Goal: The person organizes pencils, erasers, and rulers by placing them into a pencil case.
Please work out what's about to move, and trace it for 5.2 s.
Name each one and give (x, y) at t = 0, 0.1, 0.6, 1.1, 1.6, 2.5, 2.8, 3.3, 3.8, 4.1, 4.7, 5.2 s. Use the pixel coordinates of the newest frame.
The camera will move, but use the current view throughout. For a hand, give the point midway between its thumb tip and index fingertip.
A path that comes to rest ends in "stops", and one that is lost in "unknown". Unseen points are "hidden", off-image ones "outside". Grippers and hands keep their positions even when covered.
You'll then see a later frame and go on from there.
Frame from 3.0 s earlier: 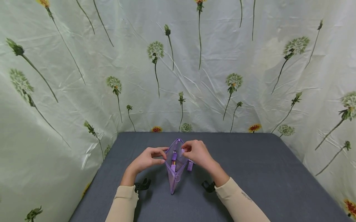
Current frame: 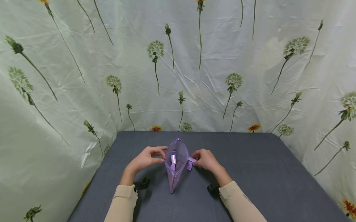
small purple eraser: (192, 160) (192, 160) (192, 160) (192, 159) (194, 157) (195, 153) (195, 151) (195, 147) (188, 150) (183, 155) (181, 162) (178, 164)
right hand: (191, 162) (191, 162) (194, 163) (195, 161) (196, 157) (197, 153) (196, 151) (195, 146) (187, 150) (182, 156) (178, 162) (176, 161)

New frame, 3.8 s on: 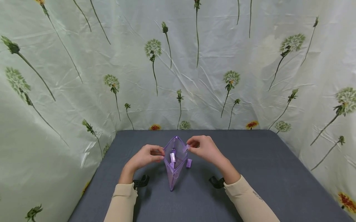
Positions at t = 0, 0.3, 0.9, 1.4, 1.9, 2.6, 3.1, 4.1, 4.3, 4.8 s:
small purple eraser: (186, 148) (182, 153) (180, 159) (177, 162) (172, 165) stops
right hand: (186, 148) (181, 154) (177, 160) (175, 159) (180, 152) (190, 150) (191, 153) (188, 164) (190, 166) (192, 167)

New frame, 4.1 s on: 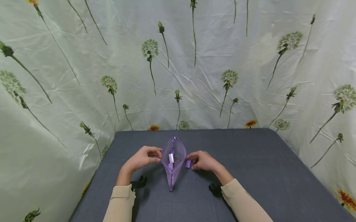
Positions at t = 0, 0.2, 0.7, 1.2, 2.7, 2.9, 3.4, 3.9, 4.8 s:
small purple eraser: (189, 164) (189, 165) (190, 166) (192, 162) (196, 149) (196, 149) (191, 147) (184, 149) (174, 153)
right hand: (187, 165) (189, 166) (191, 167) (194, 163) (198, 151) (197, 151) (193, 149) (186, 150) (176, 154)

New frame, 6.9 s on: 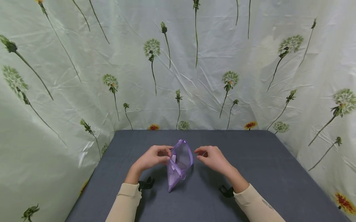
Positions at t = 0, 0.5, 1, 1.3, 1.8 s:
purple mesh pencil case: (179, 165) (183, 167) (190, 169) stops
left hand: (168, 159) (176, 160) (186, 162) (191, 163) (192, 168)
right hand: (194, 156) (199, 158) (207, 160) (210, 162) (213, 163)

